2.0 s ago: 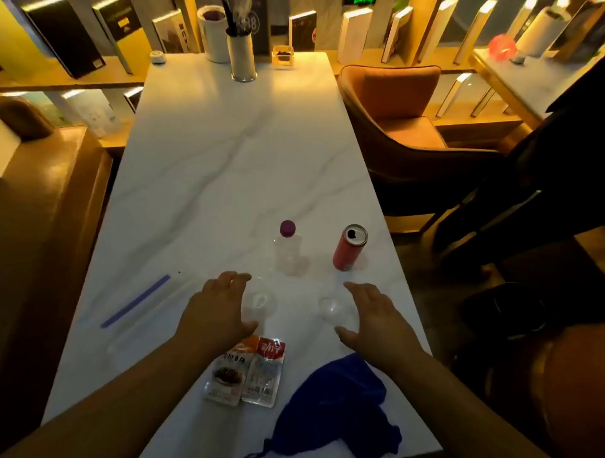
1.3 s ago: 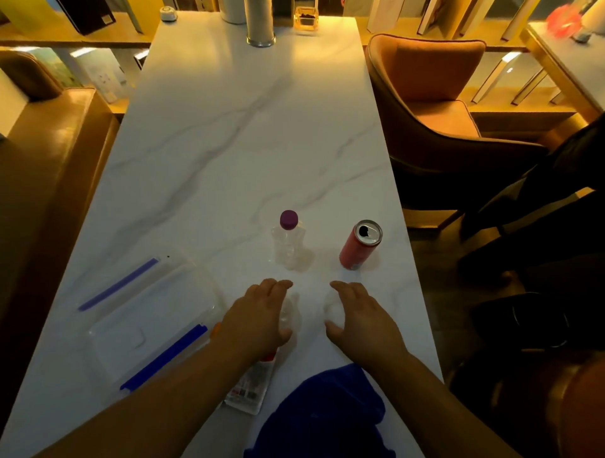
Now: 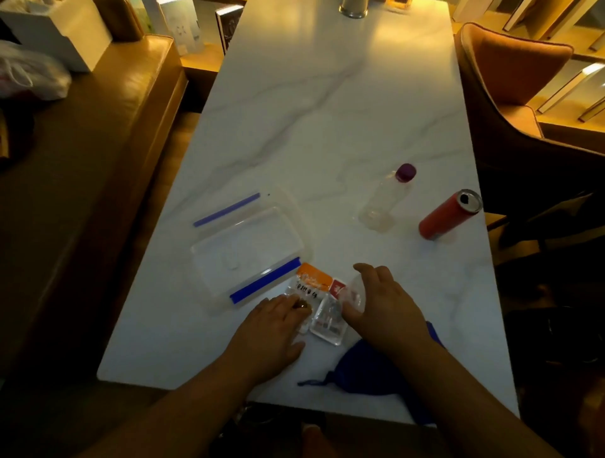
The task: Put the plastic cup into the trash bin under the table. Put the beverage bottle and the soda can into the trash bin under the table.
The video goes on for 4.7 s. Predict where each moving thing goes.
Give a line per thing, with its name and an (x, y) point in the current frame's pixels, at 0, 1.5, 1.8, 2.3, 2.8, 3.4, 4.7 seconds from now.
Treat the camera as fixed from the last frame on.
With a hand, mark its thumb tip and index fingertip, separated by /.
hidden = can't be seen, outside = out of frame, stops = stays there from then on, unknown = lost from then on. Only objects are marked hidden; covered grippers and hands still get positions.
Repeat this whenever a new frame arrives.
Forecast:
clear plastic cup: (353, 296) outside (284, 447) (259, 403) hidden hidden hidden
left hand: (306, 340)/(306, 304) (237, 368)/(236, 324) (235, 367)/(234, 323) (235, 368)/(231, 326) (235, 370)/(232, 326) (236, 376)/(235, 327) (328, 279)/(322, 241)
right hand: (340, 303)/(356, 265) outside/(302, 456) outside/(294, 428) (254, 418)/(269, 385) (256, 441)/(272, 410) (268, 457)/(288, 421) (435, 328)/(449, 302)

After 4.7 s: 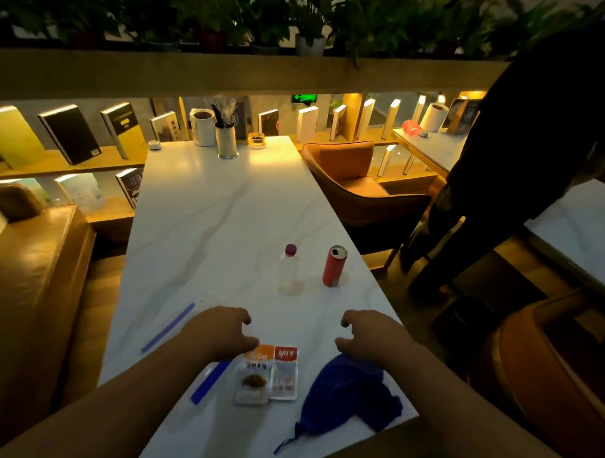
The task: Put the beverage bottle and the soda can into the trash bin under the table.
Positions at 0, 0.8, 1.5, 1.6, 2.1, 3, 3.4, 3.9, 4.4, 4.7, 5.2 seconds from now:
clear bottle with purple cap: (289, 270) (289, 270) (284, 272) (286, 275) (280, 285) (221, 374) (197, 431) outside outside outside outside
red soda can: (334, 266) (334, 266) (329, 273) (327, 275) (333, 288) (298, 371) (284, 424) outside outside outside outside
left hand: (260, 339)/(250, 316) (300, 273)/(272, 246) (301, 267)/(286, 252) (304, 271)/(289, 255) (296, 285)/(281, 262) (228, 405)/(213, 371) outside/(187, 434) outside outside outside outside
right hand: (335, 338)/(341, 319) (345, 262)/(351, 236) (333, 260)/(338, 245) (332, 263)/(336, 248) (333, 282)/(339, 261) (287, 398)/(301, 350) outside/(287, 402) outside outside outside outside

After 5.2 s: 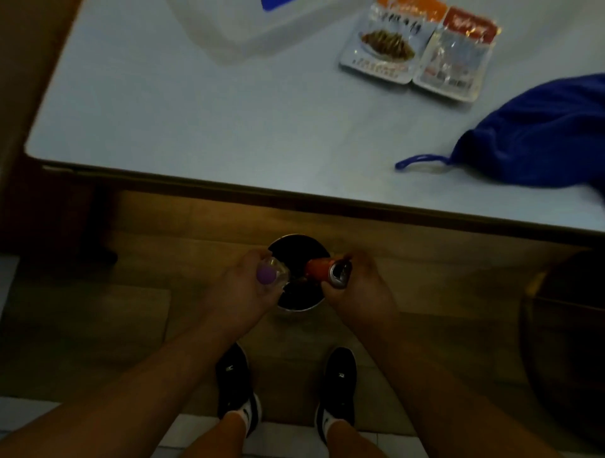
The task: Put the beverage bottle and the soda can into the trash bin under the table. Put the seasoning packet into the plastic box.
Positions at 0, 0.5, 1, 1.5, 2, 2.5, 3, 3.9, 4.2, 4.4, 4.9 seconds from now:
clear bottle with purple cap: (273, 275) (273, 259) hidden hidden hidden hidden hidden hidden hidden hidden hidden
red soda can: (327, 271) (301, 269) (301, 269) (301, 269) (301, 269) hidden hidden hidden hidden hidden hidden
orange-topped seasoning packet: (392, 40) (392, 40) (392, 40) (392, 40) (392, 40) (392, 40) (396, 43) (436, 11) outside outside outside
red-topped seasoning packet: (457, 55) (457, 55) (457, 55) (457, 55) (457, 55) (457, 55) (453, 63) (512, 24) outside outside outside
left hand: (285, 280)/(268, 253) (271, 307)/(254, 267) (344, 191)/(298, 136) outside outside outside (465, 7)/outside outside outside outside outside
right hand: (320, 286)/(341, 259) (344, 307)/(362, 275) (527, 300)/(513, 231) outside outside outside (495, 5)/(523, 4) outside outside outside outside

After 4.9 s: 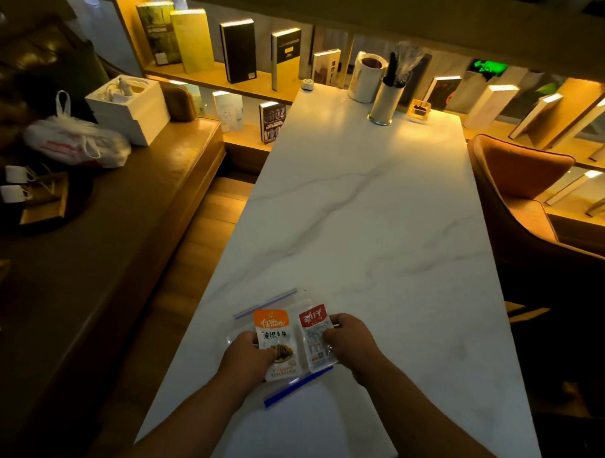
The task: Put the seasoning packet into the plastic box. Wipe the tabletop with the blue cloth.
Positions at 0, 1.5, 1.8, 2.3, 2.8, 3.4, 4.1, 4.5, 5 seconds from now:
orange-topped seasoning packet: (276, 345) (273, 339) (271, 337) (273, 337) (279, 331) stops
red-topped seasoning packet: (318, 336) (301, 323) (300, 319) (307, 318) (308, 314) (308, 322) stops
left hand: (286, 353)/(273, 345) (287, 367)/(279, 340) (287, 367)/(281, 339) (286, 368)/(281, 337) (291, 368)/(292, 341) (319, 357)/(309, 354) outside/(381, 417) outside outside
right hand: (327, 335)/(321, 326) (295, 353)/(303, 331) (288, 356)/(285, 321) (296, 353)/(296, 319) (293, 347)/(295, 319) (326, 356)/(329, 344) outside/(440, 457) outside outside

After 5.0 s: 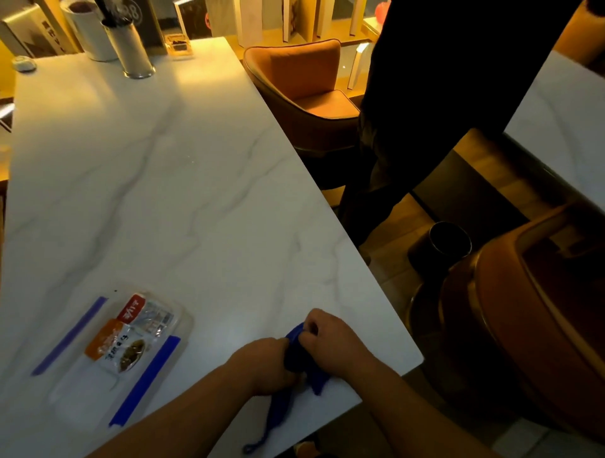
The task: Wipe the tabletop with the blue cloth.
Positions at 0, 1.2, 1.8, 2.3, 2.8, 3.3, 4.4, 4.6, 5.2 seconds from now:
blue cloth: (299, 364) (211, 210) (214, 202) (219, 184) (213, 161) (213, 156) (183, 152) (162, 157) (176, 166)
left hand: (300, 376)/(289, 366) (192, 209)/(191, 211) (151, 239)/(116, 217) (141, 214)/(110, 198) (139, 214)/(109, 197) (141, 204)/(110, 188) stops
right hand: (304, 335)/(309, 337) (227, 217)/(226, 216) (206, 230)/(208, 203) (213, 200)/(220, 177) (202, 172)/(212, 154) (206, 166)/(214, 151) (179, 155)/(186, 156) (161, 162)/(166, 159) (182, 173)/(181, 162)

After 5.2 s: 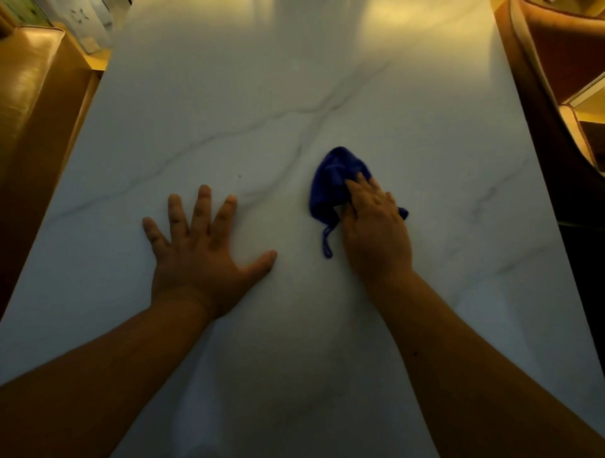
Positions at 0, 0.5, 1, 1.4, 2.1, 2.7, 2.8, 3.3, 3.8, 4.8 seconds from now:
blue cloth: (340, 184) (292, 169) (362, 179) (307, 168) (366, 168) (375, 180) (362, 172) (365, 171) (297, 191) outside
left hand: (268, 250)/(226, 193) (270, 248)/(226, 193) (269, 250)/(226, 193) (270, 249)/(226, 194) (269, 250)/(226, 193) (269, 249)/(226, 194) (270, 249)/(226, 195) (269, 248)/(226, 194) (269, 248)/(226, 195) (352, 451)/(354, 347)
right hand: (349, 206)/(352, 181) (292, 190)/(295, 166) (367, 199)/(373, 175) (305, 187)/(313, 161) (358, 182)/(369, 158) (376, 199)/(380, 174) (360, 191)/(370, 167) (367, 192)/(371, 166) (302, 210)/(302, 184) outside

